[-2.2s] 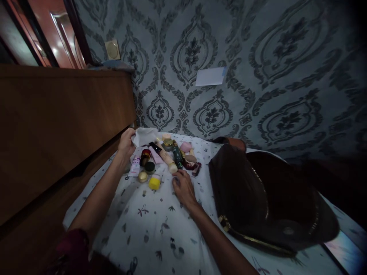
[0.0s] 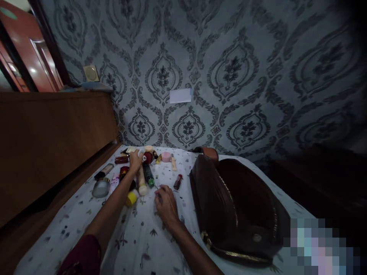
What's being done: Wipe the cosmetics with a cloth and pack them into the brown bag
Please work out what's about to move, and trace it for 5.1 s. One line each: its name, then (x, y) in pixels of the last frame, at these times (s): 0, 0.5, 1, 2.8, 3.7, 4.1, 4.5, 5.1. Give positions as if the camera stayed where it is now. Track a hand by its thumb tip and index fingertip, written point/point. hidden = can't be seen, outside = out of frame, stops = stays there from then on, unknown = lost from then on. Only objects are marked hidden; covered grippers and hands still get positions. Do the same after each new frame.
white cloth: hidden hidden hidden (133, 154) hidden hidden hidden (134, 202)
red jar with rose-gold lid: (147, 157) (164, 166) hidden (145, 161) (141, 199) (163, 183) (170, 180) (146, 209)
small jar with bright yellow lid: (132, 197) (132, 197) (132, 197) (132, 197) (128, 199) (144, 180) stops
small pale yellow jar: (118, 200) (118, 200) (118, 200) (118, 200) (117, 204) (135, 184) stops
small black-lidded jar: (130, 186) (130, 186) (130, 186) (130, 186) (130, 186) (143, 171) stops
red jar with gold band: (124, 173) (124, 173) (124, 173) (124, 173) (124, 173) (129, 169) stops
round grey jar: (101, 188) (101, 188) (101, 188) (101, 188) (101, 188) (101, 188) (103, 181) (120, 173)
left hand: (144, 152)/(144, 151) (151, 157)/(153, 156) (144, 159)/(144, 155) (130, 156)/(136, 153) (122, 205)/(123, 188) (126, 184)/(126, 175) (110, 184)/(105, 171) (134, 195)/(140, 190)
right hand: (158, 196)/(153, 193) (160, 194)/(156, 189) (161, 166)/(165, 158) (142, 165)/(142, 157) (136, 200)/(138, 185) (158, 184)/(162, 173) (163, 179)/(169, 172) (140, 215)/(149, 198)

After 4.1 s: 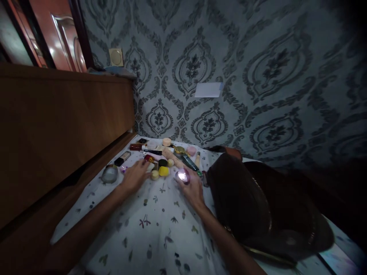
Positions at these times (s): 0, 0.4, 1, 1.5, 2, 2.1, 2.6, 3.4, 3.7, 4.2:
white cloth: hidden hidden (161, 191) (162, 194) (163, 196) (166, 201) (164, 201) stops
red jar with rose-gold lid: (183, 176) (189, 174) (168, 199) (171, 203) (171, 198) (174, 200) (173, 202) stops
round grey jar: (110, 174) (124, 167) (140, 161) stops
left hand: (147, 173)/(147, 164) (131, 171)/(127, 158) (161, 184)/(166, 181) (174, 205)/(177, 194) (168, 200)/(163, 193) (171, 202)/(166, 196) (172, 205)/(176, 194) (168, 204)/(167, 192) (171, 211)/(171, 192) (170, 210)/(169, 193)
right hand: (179, 177)/(183, 167) (184, 172)/(189, 167) (164, 203)/(172, 189) (164, 209)/(169, 198) (166, 212)/(176, 200) (168, 212)/(178, 201) (165, 214)/(172, 197) (165, 216)/(172, 197) (167, 213)/(171, 196) (167, 210)/(171, 193)

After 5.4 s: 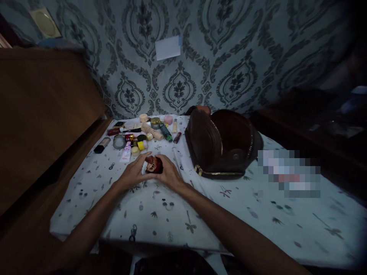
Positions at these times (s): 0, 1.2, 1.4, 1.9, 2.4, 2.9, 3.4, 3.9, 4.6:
white cloth: (144, 167) (151, 168) (147, 169) (153, 167) (146, 169) (147, 170) (146, 168) (151, 178) (153, 180)
red jar with rose-gold lid: (154, 165) (158, 168) (157, 167) (158, 158) (153, 167) (150, 177) (155, 172) (161, 173) (161, 175)
left hand: (154, 172)/(153, 154) (154, 164)/(157, 163) (152, 159)/(157, 162) (152, 156)/(150, 145) (147, 157)/(151, 156) (141, 154)/(148, 158) (139, 152)/(148, 155) (153, 160)/(156, 165) (156, 161)/(157, 167)
right hand: (151, 173)/(153, 158) (150, 178)/(150, 166) (149, 176)/(149, 162) (156, 161)/(156, 155) (152, 162)/(155, 166) (144, 184)/(146, 164) (152, 176)/(153, 166) (154, 181)/(154, 166) (155, 186)/(155, 169)

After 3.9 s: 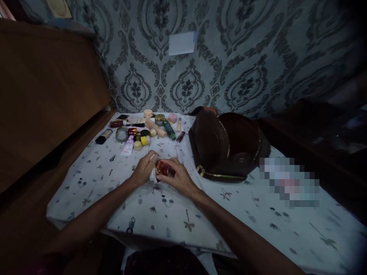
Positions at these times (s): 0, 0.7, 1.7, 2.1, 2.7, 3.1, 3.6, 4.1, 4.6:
white cloth: (154, 173) (155, 176) (151, 166) (155, 162) (153, 161) (154, 161) (154, 161) (152, 159) (154, 162)
red jar with rose-gold lid: (164, 169) (164, 171) (158, 177) (161, 173) (160, 175) (159, 176) (158, 176) (158, 172) (161, 172)
left hand: (158, 155)/(160, 161) (161, 157)/(161, 163) (157, 155)/(156, 163) (161, 163)/(163, 160) (161, 160)/(157, 168) (161, 159)/(159, 167) (160, 158)/(158, 166) (157, 155)/(161, 159) (160, 158)/(161, 163)
right hand: (156, 176)/(157, 162) (157, 181)/(158, 164) (159, 184)/(159, 167) (161, 181)/(162, 163) (163, 178)/(160, 165) (162, 183)/(159, 166) (160, 179)/(161, 170) (163, 182)/(162, 163) (161, 179)/(162, 164)

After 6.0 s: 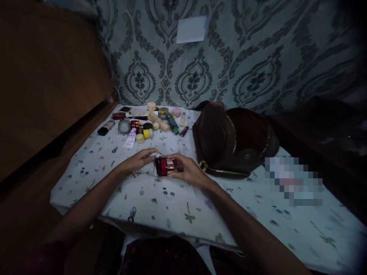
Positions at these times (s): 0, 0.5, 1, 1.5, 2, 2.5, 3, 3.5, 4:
white cloth: (150, 163) (152, 162) (155, 159) (156, 158) (156, 158) (155, 163) (158, 157) (155, 157) (167, 161)
red jar with rose-gold lid: (164, 166) (164, 163) (167, 161) (168, 160) (168, 159) (167, 161) (167, 161) (167, 158) (172, 152)
left hand: (159, 158)/(161, 158) (159, 156)/(165, 155) (166, 166)/(169, 152) (164, 160)/(167, 150) (166, 165)/(169, 150) (157, 157)/(164, 147) (161, 154)/(163, 149) (161, 152)/(162, 150) (162, 161)/(171, 157)
right hand: (167, 176)/(165, 159) (166, 171)/(165, 156) (171, 160)/(168, 154) (169, 169)/(170, 155) (168, 170)/(168, 151) (169, 165)/(168, 152) (170, 162)/(168, 151) (169, 167)/(168, 151) (174, 155)/(171, 152)

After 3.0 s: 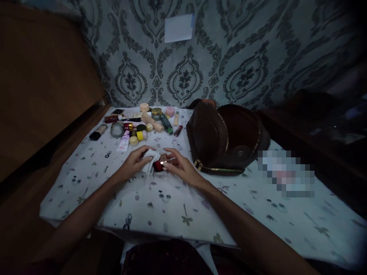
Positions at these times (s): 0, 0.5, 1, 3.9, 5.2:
white cloth: (151, 160) (148, 160) (160, 164) (150, 178) (154, 168)
red jar with rose-gold lid: (161, 163) (161, 160) (165, 153) (182, 163) hidden
left hand: (154, 156)/(156, 151) (154, 154)/(155, 152) (155, 163)/(164, 159) (155, 159)/(155, 155) (158, 161)/(158, 158)
right hand: (164, 164)/(162, 153) (163, 169)/(162, 152) (167, 156)/(165, 154) (175, 186)/(181, 153) unknown

